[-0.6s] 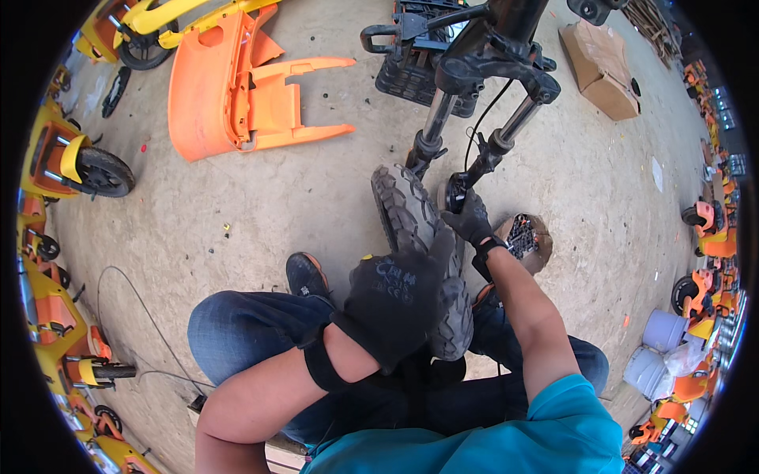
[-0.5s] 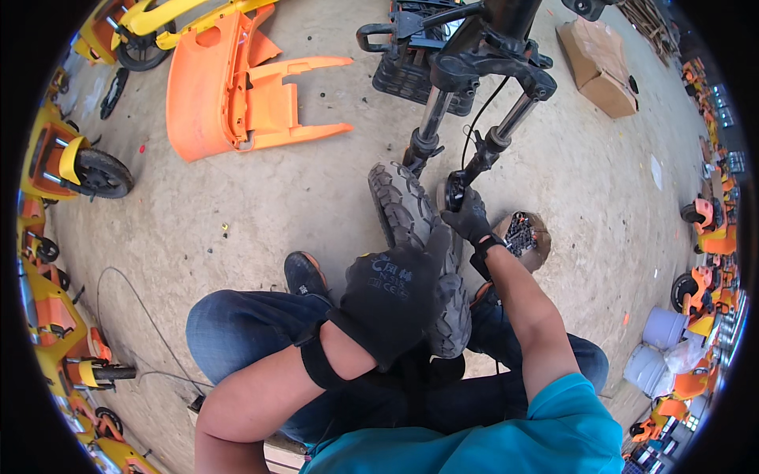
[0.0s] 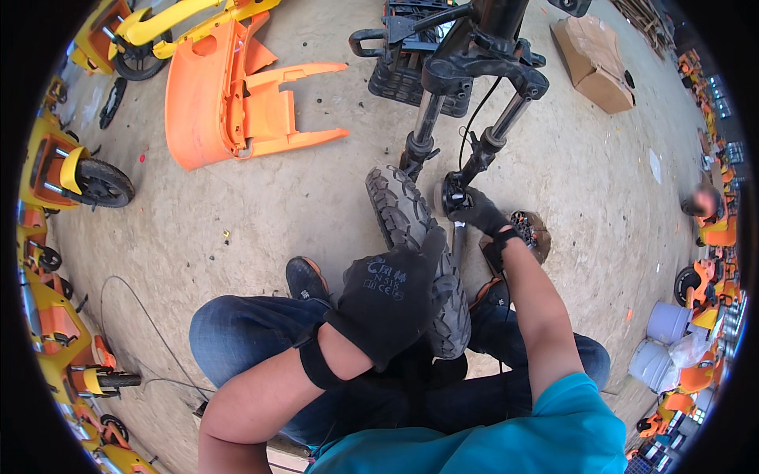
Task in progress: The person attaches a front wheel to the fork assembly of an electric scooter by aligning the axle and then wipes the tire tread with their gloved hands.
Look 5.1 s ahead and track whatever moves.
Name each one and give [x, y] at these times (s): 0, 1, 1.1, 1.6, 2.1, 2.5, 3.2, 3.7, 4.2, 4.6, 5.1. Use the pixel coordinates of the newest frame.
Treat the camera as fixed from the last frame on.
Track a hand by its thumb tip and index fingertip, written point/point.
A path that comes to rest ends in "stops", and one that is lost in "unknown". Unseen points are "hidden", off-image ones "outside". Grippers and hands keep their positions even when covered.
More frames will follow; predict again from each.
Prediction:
left hand: [438, 283]/[430, 238] [441, 283]/[431, 234] [445, 281]/[434, 233] [448, 282]/[439, 231] [443, 279]/[446, 226] [443, 279]/[440, 225] [422, 290]/[420, 227] stops
right hand: [454, 214]/[460, 190] [483, 113]/[458, 123] [481, 114]/[458, 123] [473, 111]/[456, 123] [477, 106]/[471, 123] [476, 105]/[470, 124] [467, 192]/[473, 194] [427, 209]/[460, 182] [431, 209]/[451, 188] [427, 207]/[439, 193] [447, 201]/[438, 198]

